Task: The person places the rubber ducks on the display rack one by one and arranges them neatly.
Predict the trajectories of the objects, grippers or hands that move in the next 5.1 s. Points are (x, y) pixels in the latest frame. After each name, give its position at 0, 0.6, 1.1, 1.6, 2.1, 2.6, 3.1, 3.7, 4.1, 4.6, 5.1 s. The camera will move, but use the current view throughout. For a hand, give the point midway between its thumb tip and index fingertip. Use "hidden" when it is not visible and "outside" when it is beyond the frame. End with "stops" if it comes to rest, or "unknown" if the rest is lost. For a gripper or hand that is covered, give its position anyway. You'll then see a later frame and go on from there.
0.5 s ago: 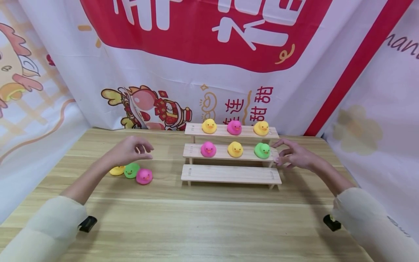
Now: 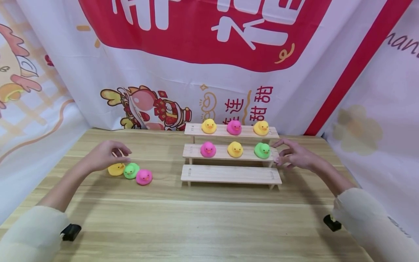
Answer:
yellow rubber duck: (117, 169) (117, 168) (117, 167) (122, 156) (134, 153) (145, 153) (156, 157) (170, 164) (177, 168) (186, 169) (194, 170)
left hand: (128, 158) (120, 164) (120, 164) (123, 155) (134, 152) (144, 153) (154, 156) (167, 163) (175, 167) (182, 168) (191, 168)

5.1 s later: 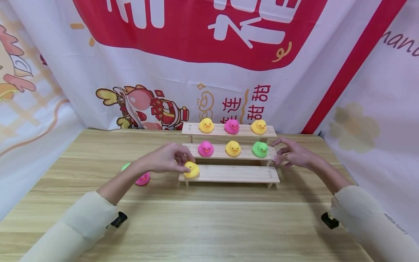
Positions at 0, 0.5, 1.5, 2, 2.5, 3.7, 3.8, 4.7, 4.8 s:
yellow rubber duck: (191, 170) (202, 170) (221, 174) (233, 173) (243, 173) (260, 173) stops
left hand: (189, 167) (199, 168) (219, 174) (232, 172) (242, 172) (263, 172) stops

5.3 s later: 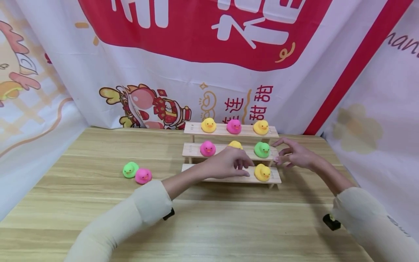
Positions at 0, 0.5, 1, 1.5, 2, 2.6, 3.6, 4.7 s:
green rubber duck: (130, 170) (130, 170) (130, 170) (130, 170) (130, 170) (130, 170) (131, 170) (142, 154)
left hand: (248, 171) (228, 169) (202, 167) (175, 159) (155, 159) (133, 159) (132, 168) (141, 154)

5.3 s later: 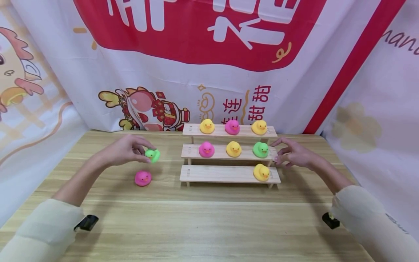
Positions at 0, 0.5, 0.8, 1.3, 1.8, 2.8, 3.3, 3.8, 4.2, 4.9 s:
green rubber duck: (153, 156) (159, 160) (165, 162) (172, 166) (179, 169) (196, 171) (207, 172) (217, 174) (225, 172) (234, 173)
left hand: (150, 156) (158, 160) (164, 162) (172, 165) (180, 167) (197, 170) (205, 171) (217, 173) (226, 172) (236, 173)

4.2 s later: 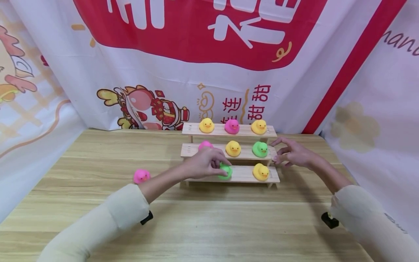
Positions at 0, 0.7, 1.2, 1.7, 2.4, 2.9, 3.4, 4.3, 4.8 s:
green rubber duck: (225, 172) (234, 173) stops
left hand: (226, 171) (236, 172) (236, 173) (234, 169) (214, 167) (196, 166) (173, 160) (144, 172) (143, 176)

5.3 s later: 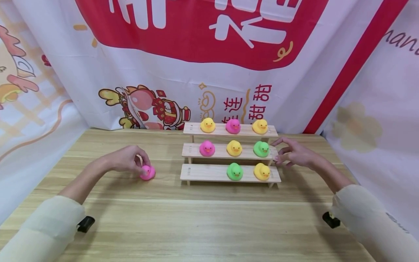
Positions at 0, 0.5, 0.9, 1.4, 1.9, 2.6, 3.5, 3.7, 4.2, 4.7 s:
pink rubber duck: (147, 172) (150, 169) (153, 167) (156, 165) (162, 165) (170, 165) (186, 167) (191, 169) (204, 172) (208, 172)
left hand: (144, 171) (147, 168) (152, 168) (156, 165) (160, 163) (168, 164) (184, 167) (190, 169) (203, 170) (208, 172)

